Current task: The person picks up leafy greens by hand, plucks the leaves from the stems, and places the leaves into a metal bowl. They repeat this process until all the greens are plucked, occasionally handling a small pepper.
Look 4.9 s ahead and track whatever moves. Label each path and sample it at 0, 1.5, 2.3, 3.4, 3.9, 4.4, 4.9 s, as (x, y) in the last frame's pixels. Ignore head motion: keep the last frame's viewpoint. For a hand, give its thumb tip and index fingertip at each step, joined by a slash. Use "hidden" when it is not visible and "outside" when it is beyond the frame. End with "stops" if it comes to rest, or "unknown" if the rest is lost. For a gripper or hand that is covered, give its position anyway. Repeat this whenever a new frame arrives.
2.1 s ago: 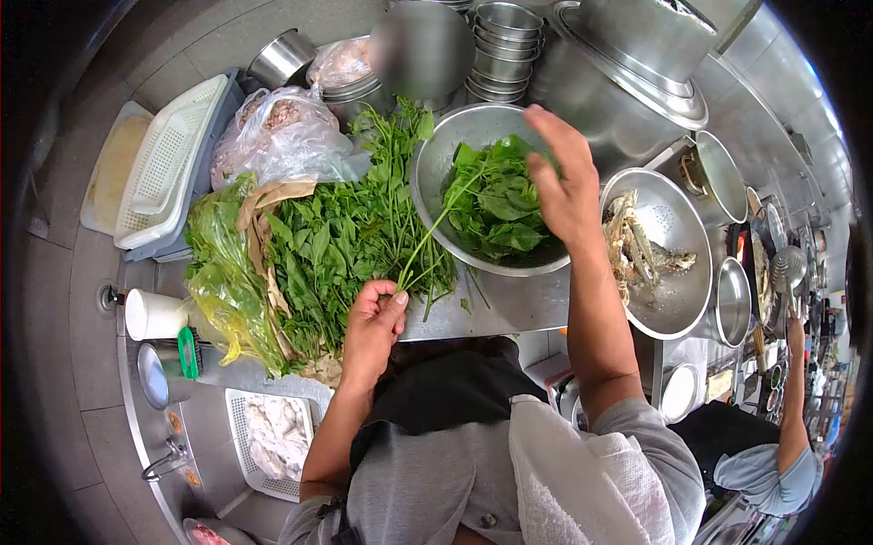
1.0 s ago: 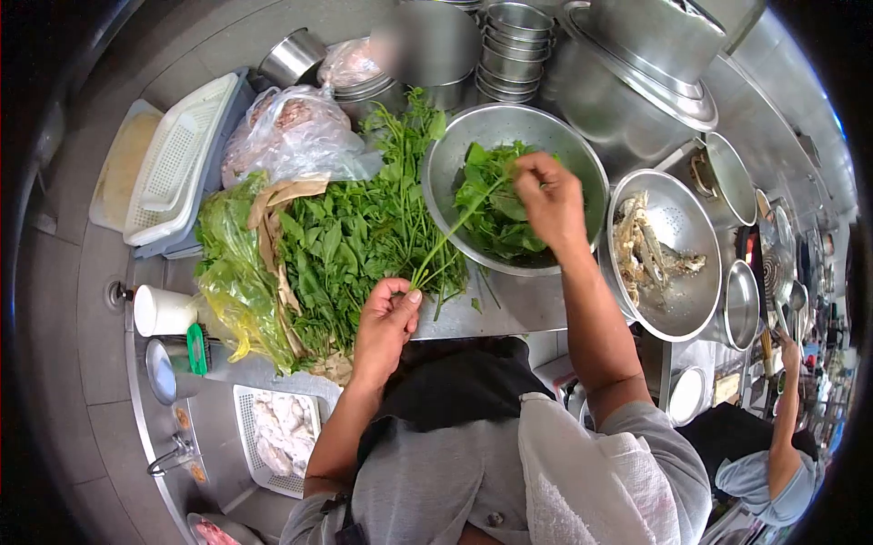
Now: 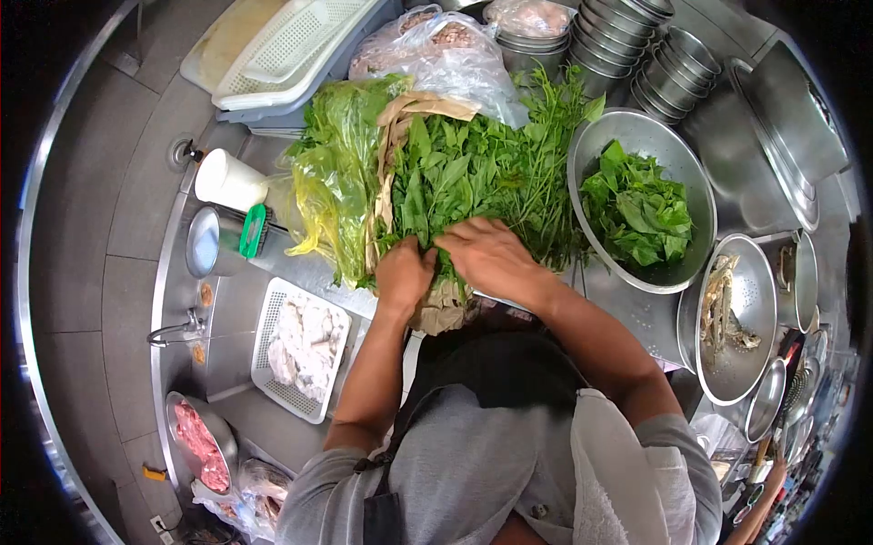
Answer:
leafy green stem: hidden (515, 113) (561, 137) (583, 199) (578, 175) (579, 188) (586, 180)
left hand: (431, 251)/(415, 250) (528, 192)/(530, 191) (562, 222)/(562, 210) (544, 274)/(559, 270) (519, 271)/(542, 268) (513, 273)/(541, 275) (520, 269)/(547, 272)
right hand: (461, 259)/(446, 242) (566, 229)/(563, 186) (662, 176)/(671, 157) (668, 180)/(667, 173) (692, 200)/(697, 188) (647, 182)/(649, 167) (695, 209)/(699, 188)

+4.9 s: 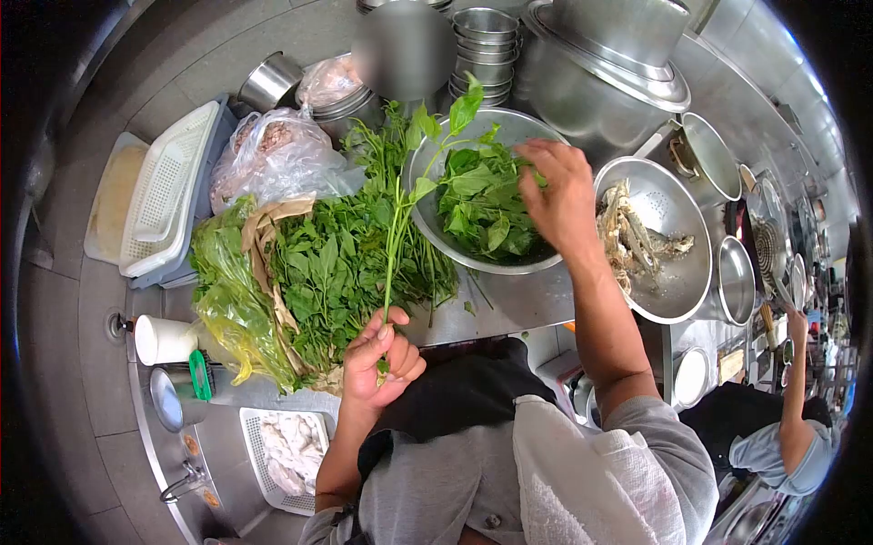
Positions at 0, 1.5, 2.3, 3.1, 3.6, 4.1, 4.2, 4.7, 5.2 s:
leafy green stem: (398, 221) (409, 225) (405, 229) (412, 236) (415, 246) (428, 278) (428, 278) hidden hidden
left hand: (380, 326)/(403, 317) (379, 326)/(405, 316) (378, 332)/(402, 323) (387, 339)/(409, 328) (398, 341)/(414, 331) (422, 348)/(428, 337) (424, 350)/(429, 339) (407, 240)/(385, 215) (331, 314)/(318, 308)
right hand: (526, 176)/(519, 155) (497, 182)/(493, 158) (500, 157)/(494, 139) (496, 143)/(490, 122) (516, 152)/(516, 143) (495, 174)/(490, 167) (506, 167)/(502, 158) (498, 221)/(476, 186) (503, 196)/(486, 162)

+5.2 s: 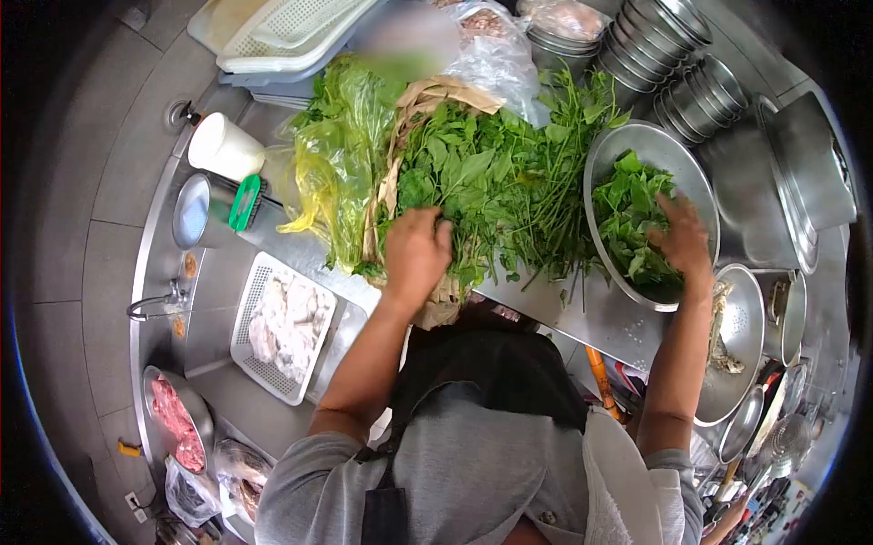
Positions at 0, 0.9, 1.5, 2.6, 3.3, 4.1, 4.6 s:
leafy green stem: hidden (434, 157) (529, 164) (597, 207) (599, 209) (612, 208) (613, 228)
left hand: (449, 224)/(438, 209) (433, 182)/(446, 182) (517, 183)/(522, 182) (578, 215)/(581, 212) (580, 223)/(584, 218) (591, 225)/(588, 225) (591, 242)/(586, 241)
right hand: (656, 228)/(662, 190) (505, 195)/(498, 169) (618, 193)/(622, 182) (660, 218)/(667, 207) (682, 236)/(696, 217) (665, 245)/(678, 220) (672, 226)/(673, 217)

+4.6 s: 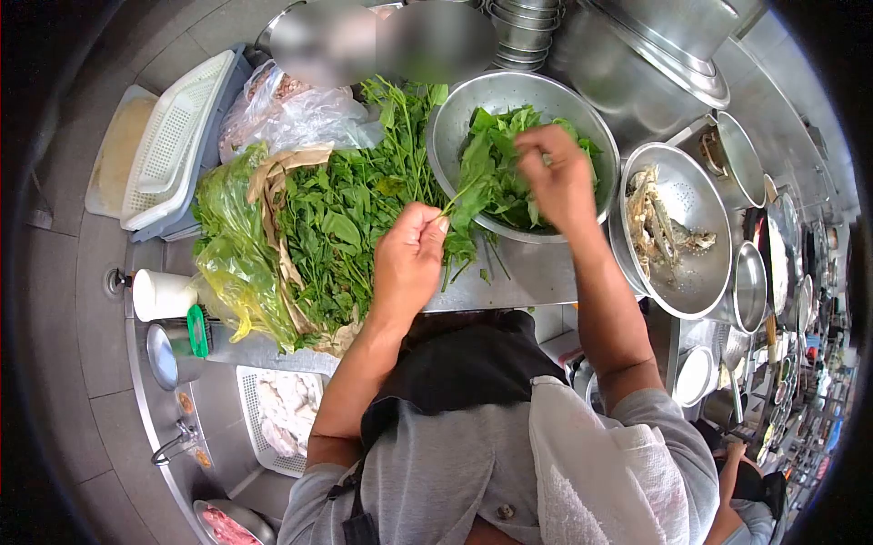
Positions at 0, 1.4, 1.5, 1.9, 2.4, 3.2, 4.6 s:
leafy green stem: (460, 196) (457, 236) (459, 234) hidden hidden hidden hidden
left hand: (444, 223)/(442, 223) (450, 247)/(452, 251) (450, 242)/(450, 245) (410, 158)/(391, 142) (338, 240)/(319, 226) (351, 261)/(335, 261) (355, 240)/(357, 230)
right hand: (521, 156)/(517, 148) (477, 235)/(476, 223) (484, 230)/(482, 215) (489, 223)/(481, 199) (385, 223)/(383, 195) (385, 235)/(371, 216) (456, 169)/(449, 157)

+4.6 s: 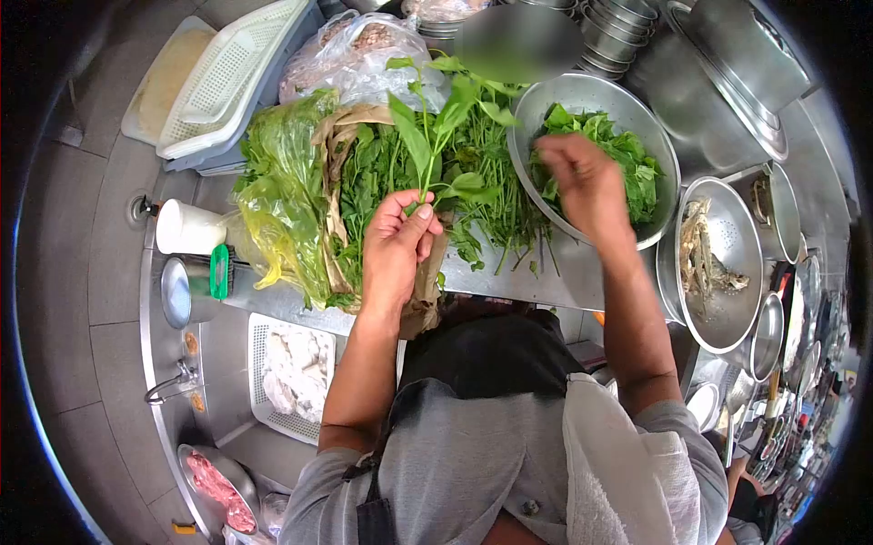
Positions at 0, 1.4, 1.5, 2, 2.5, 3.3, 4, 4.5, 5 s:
leafy green stem: (432, 153) (504, 183) (510, 172) (499, 179) (492, 175) (537, 190) (529, 188) (519, 194) (519, 206)
left hand: (427, 205)/(430, 195) (492, 207)/(494, 190) (489, 213)/(489, 196) (473, 224)/(476, 210) (467, 225)/(470, 215) (505, 232)/(513, 224) (496, 235)/(505, 229) (488, 242)/(493, 234) (480, 251)/(483, 239)
right hand: (546, 157)/(541, 144) (515, 207)/(514, 193) (516, 207)/(515, 195) (548, 177)/(541, 155) (620, 150)/(624, 134) (597, 156)/(595, 152) (581, 165)/(571, 158) (632, 162)/(631, 154) (578, 140)/(578, 122)

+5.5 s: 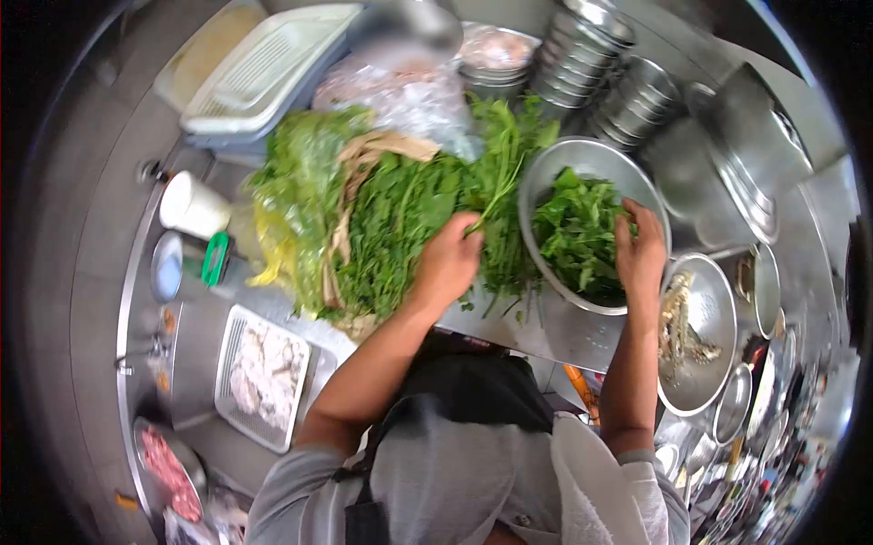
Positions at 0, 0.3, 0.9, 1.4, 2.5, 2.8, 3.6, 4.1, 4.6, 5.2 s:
small green pepper: hidden hidden (389, 164) (333, 202) hidden hidden hidden hidden hidden hidden
leafy green sprig: hidden hidden hidden hidden hidden (408, 173) (570, 249) (567, 244) (573, 255) (562, 245)
left hand: (479, 239)/(473, 221) (453, 230)/(450, 212) (378, 187)/(371, 173) (322, 230)/(321, 218) (371, 230)/(363, 226) (394, 222)/(391, 223) (542, 268)/(538, 263) (548, 264)/(542, 265) (548, 272)/(543, 272) (540, 261)/(533, 266)
right hand: (622, 219)/(626, 201) (496, 258)/(484, 240) (432, 263)/(426, 239) (434, 237)/(432, 222) (468, 278)/(469, 256) (474, 242)/(474, 212) (591, 247)/(585, 239) (588, 256)/(590, 244) (595, 256)/(596, 249) (629, 230)/(633, 216)

